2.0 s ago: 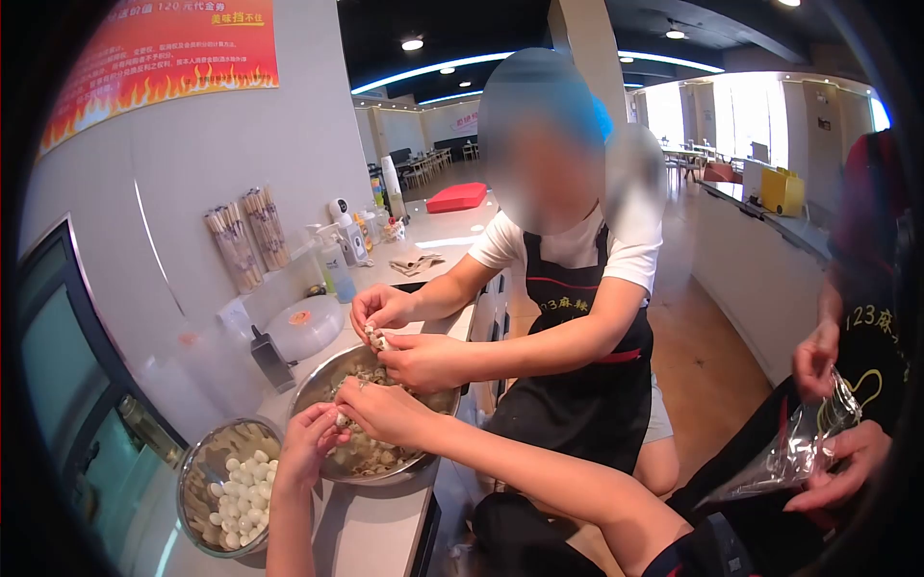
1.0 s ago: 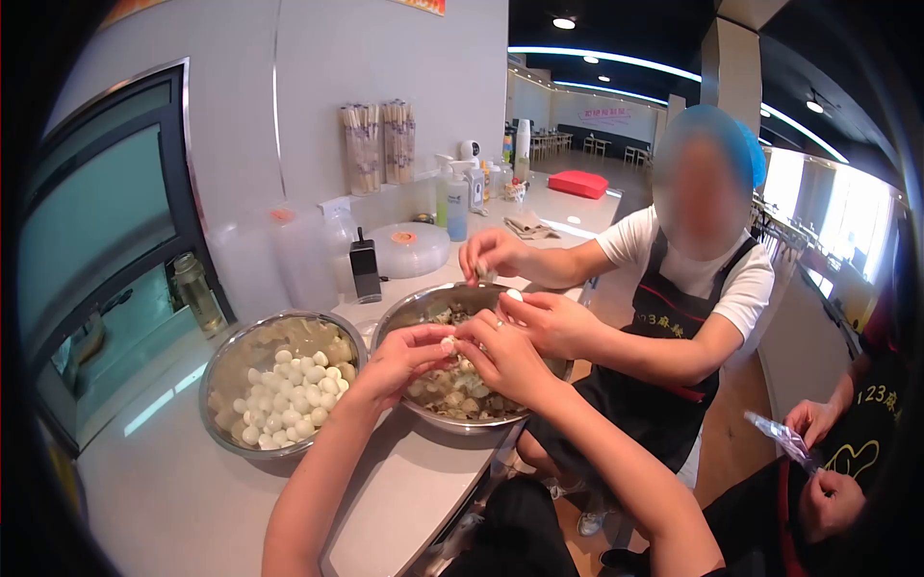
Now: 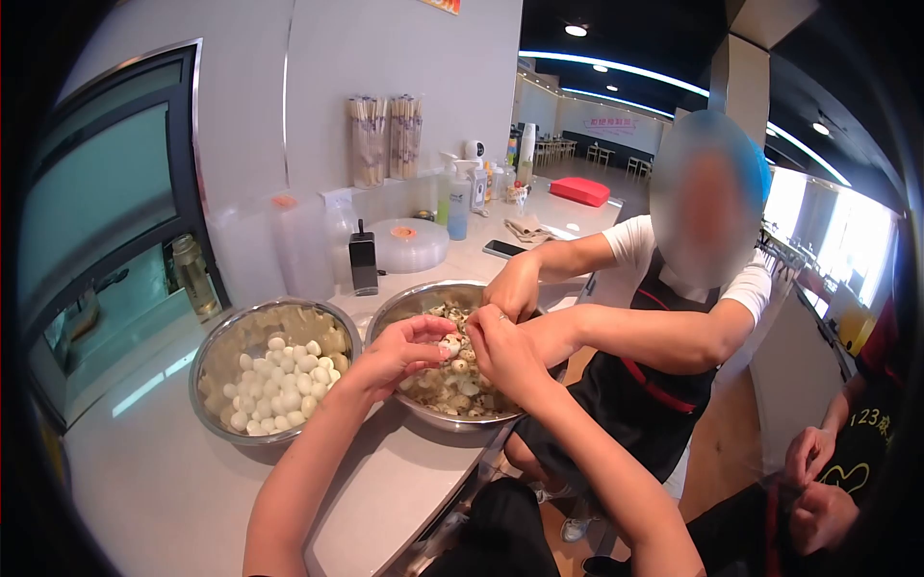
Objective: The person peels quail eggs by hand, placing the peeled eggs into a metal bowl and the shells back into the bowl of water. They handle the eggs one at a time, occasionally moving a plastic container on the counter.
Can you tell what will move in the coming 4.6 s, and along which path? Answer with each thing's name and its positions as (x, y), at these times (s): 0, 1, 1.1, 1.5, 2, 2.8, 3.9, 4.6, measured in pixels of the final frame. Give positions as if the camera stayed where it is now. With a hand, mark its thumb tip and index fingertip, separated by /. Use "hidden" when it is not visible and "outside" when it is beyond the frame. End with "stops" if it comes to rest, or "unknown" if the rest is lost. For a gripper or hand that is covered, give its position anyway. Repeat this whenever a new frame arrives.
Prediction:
left hand: (449, 351)/(452, 330) (453, 342)/(453, 333) (450, 343)/(452, 332) (450, 341)/(457, 332) (444, 335)/(452, 332) (459, 348)/(462, 343) (460, 341)/(469, 341) (455, 344)/(465, 331)
right hand: (471, 331)/(475, 322) (469, 333)/(474, 327) (470, 331)/(476, 324) (468, 334)/(472, 327) (464, 336)/(467, 330) (460, 347)/(473, 334) (471, 325)/(476, 324) (490, 316)/(492, 316)

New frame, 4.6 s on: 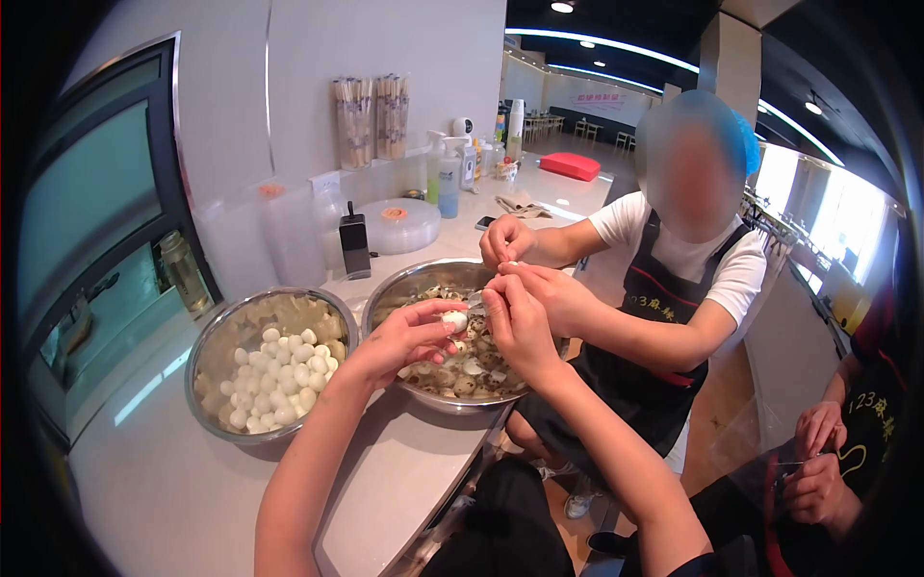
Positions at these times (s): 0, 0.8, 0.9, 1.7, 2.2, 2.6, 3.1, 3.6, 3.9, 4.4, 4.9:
quail egg: (455, 320) (446, 326) (442, 325) (455, 340) (447, 321) (444, 320) (458, 322) stops
left hand: (453, 326)/(463, 312) (444, 314)/(455, 313) (439, 309)/(452, 311) (460, 320)/(456, 334) (454, 328)/(458, 313) (440, 310)/(451, 307) (464, 303)/(471, 307) (452, 305)/(460, 309) (450, 314)/(458, 315) (455, 317)/(461, 317) (460, 311)/(470, 312)
right hand: (488, 295)/(490, 295) (464, 320)/(464, 312) (460, 324)/(458, 311) (470, 334)/(465, 316) (478, 305)/(478, 305) (462, 325)/(458, 308) (460, 332)/(473, 307) (466, 318)/(473, 312) (473, 318)/(481, 311) stops

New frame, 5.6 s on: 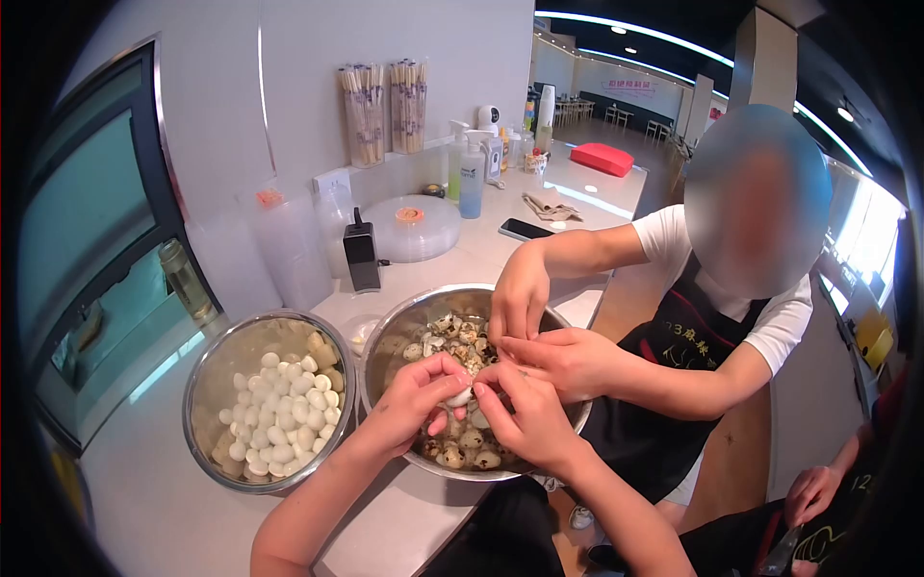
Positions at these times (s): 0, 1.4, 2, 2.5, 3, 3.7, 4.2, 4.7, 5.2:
quail egg: (459, 394) (467, 401) (469, 393) (457, 387) (446, 381) hidden hidden hidden hidden
left hand: (464, 380)/(466, 387) (468, 391)/(468, 379) (466, 388)/(470, 378) (460, 395)/(467, 375) (467, 386)/(470, 376) (424, 414)/(417, 404) (430, 415)/(416, 405) (433, 420)/(429, 412) (430, 416)/(425, 412)
right hand: (481, 393)/(483, 387) (483, 393)/(487, 384) (492, 384)/(492, 383) (485, 393)/(488, 376) (467, 410)/(471, 403) (479, 437)/(477, 431) (471, 434)/(471, 426) stops

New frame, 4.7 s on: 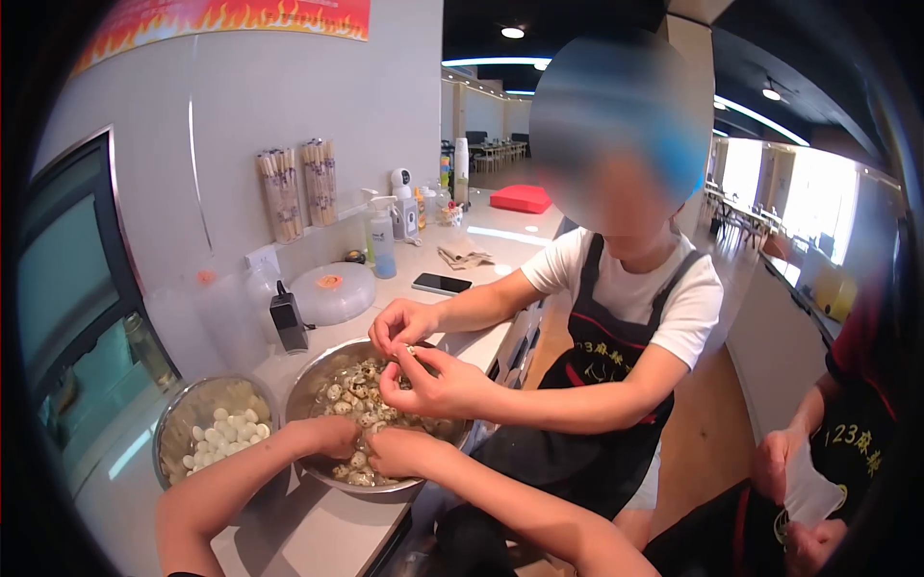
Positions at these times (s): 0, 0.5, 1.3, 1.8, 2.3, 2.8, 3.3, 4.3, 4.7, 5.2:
left hand: (350, 453)/(349, 448) (347, 450)/(346, 448) (342, 447)/(341, 441) (344, 450)/(341, 445) (346, 447)/(338, 440) (340, 447)/(337, 441) (349, 437)/(343, 436) (341, 447)/(340, 440) (345, 447)/(341, 444) (358, 427)/(353, 422)

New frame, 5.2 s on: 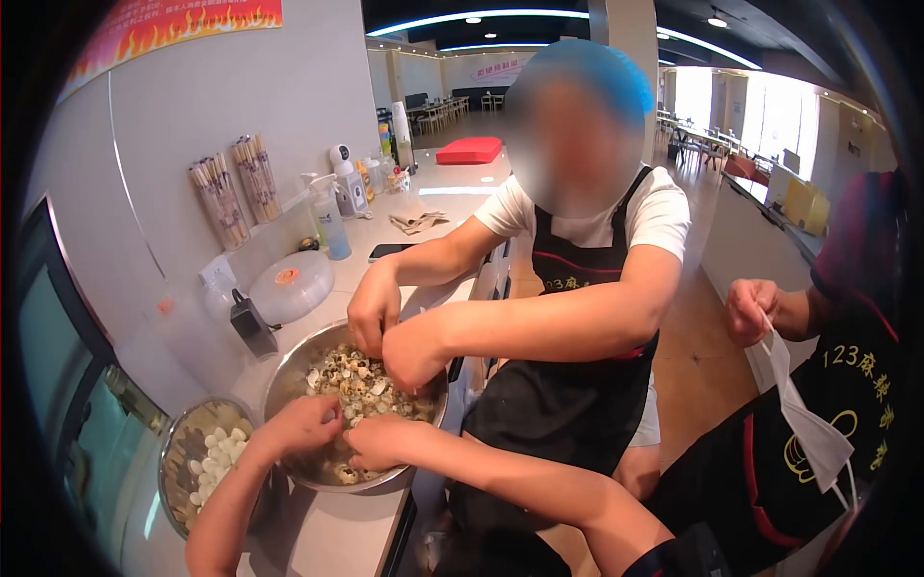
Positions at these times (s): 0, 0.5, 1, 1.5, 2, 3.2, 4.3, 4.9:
left hand: (336, 422)/(331, 418) (300, 376)/(317, 406) (265, 390)/(281, 418) (231, 470)/(232, 467) (285, 439)/(286, 435) (314, 401)/(329, 421) (315, 397)/(326, 388) (297, 394)/(304, 392)
right hand: (357, 464)/(360, 446) (352, 464)/(361, 447) (354, 459)/(362, 446) (357, 460)/(365, 445) (350, 445)/(347, 439) (324, 416)/(326, 405) (320, 397)/(320, 388) (316, 404)/(319, 396)

